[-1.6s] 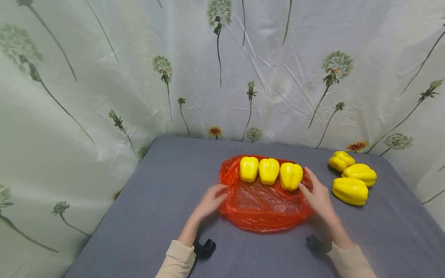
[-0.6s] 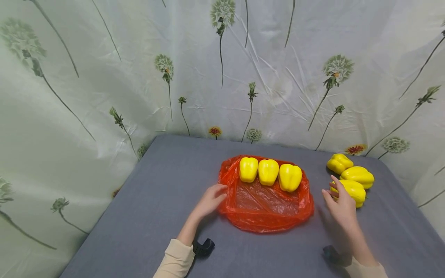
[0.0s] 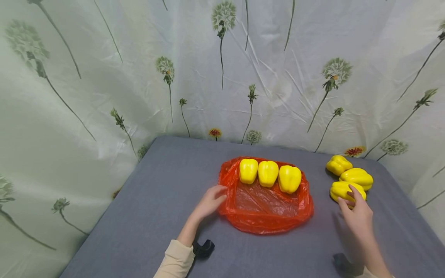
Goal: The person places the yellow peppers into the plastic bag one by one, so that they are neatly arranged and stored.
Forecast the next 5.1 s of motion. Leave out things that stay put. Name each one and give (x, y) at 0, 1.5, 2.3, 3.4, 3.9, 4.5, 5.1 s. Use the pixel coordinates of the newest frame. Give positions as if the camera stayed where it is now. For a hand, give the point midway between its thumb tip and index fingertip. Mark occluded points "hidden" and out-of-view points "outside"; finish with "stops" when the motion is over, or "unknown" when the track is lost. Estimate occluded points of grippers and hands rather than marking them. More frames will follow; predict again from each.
yellow bell pepper: (347, 192) (349, 194) (345, 192) (337, 190) (335, 189) (331, 185) (325, 181)
right hand: (346, 192) (365, 196) (357, 193) (344, 187) (342, 185) (339, 180) (332, 178)

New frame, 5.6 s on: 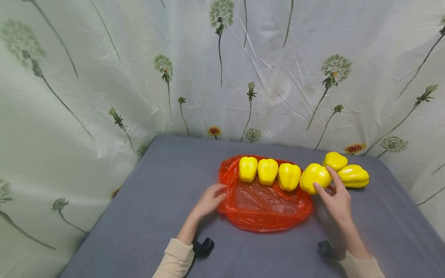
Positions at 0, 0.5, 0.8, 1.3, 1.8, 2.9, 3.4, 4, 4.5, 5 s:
yellow bell pepper: (315, 178) (307, 180) (301, 182) (287, 188) (279, 193) (259, 194) (250, 194) (248, 195) (247, 193) (244, 193)
right hand: (321, 175) (311, 177) (304, 179) (290, 185) (280, 190) (261, 190) (250, 189) (246, 193) stops

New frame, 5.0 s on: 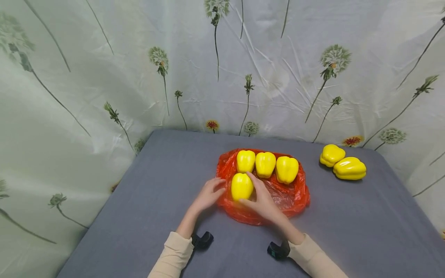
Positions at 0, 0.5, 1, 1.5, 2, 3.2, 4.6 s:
right hand: (241, 187) (242, 187) (253, 189) (267, 183) (287, 174) (343, 168) (363, 166)

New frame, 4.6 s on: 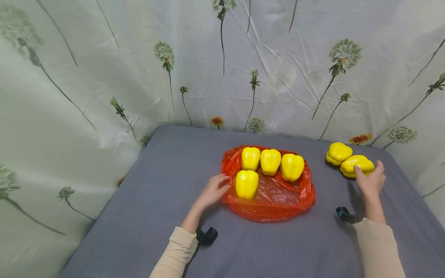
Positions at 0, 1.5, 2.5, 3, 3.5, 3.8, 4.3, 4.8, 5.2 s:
yellow bell pepper: (357, 166) (356, 169) (358, 167) (350, 167) (337, 170) (329, 172) (309, 178) (295, 183) (283, 187)
right hand: (371, 164) (365, 164) (367, 163) (359, 163) (345, 167) (337, 169) (317, 174) (301, 180) (287, 184)

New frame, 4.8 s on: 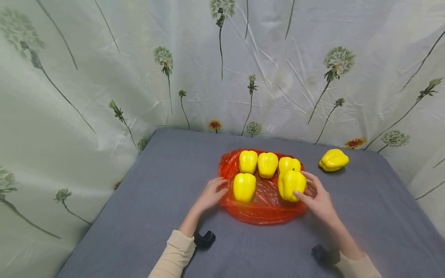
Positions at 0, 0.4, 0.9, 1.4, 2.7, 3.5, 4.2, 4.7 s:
yellow bell pepper: (292, 185) (281, 189) (271, 193) (268, 192) stops
right hand: (297, 182) (285, 186) (274, 189) (271, 190) (304, 181) (343, 163) (351, 160) (346, 160)

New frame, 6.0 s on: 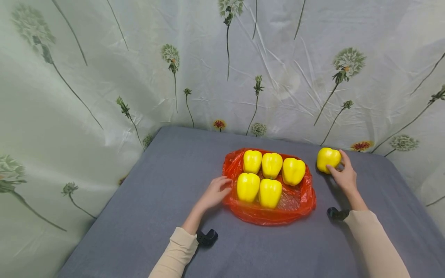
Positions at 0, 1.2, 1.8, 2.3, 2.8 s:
yellow bell pepper: (329, 160) (324, 168) (313, 180) (301, 189) (295, 196)
right hand: (336, 157) (332, 167) (321, 178) (307, 187) (300, 193)

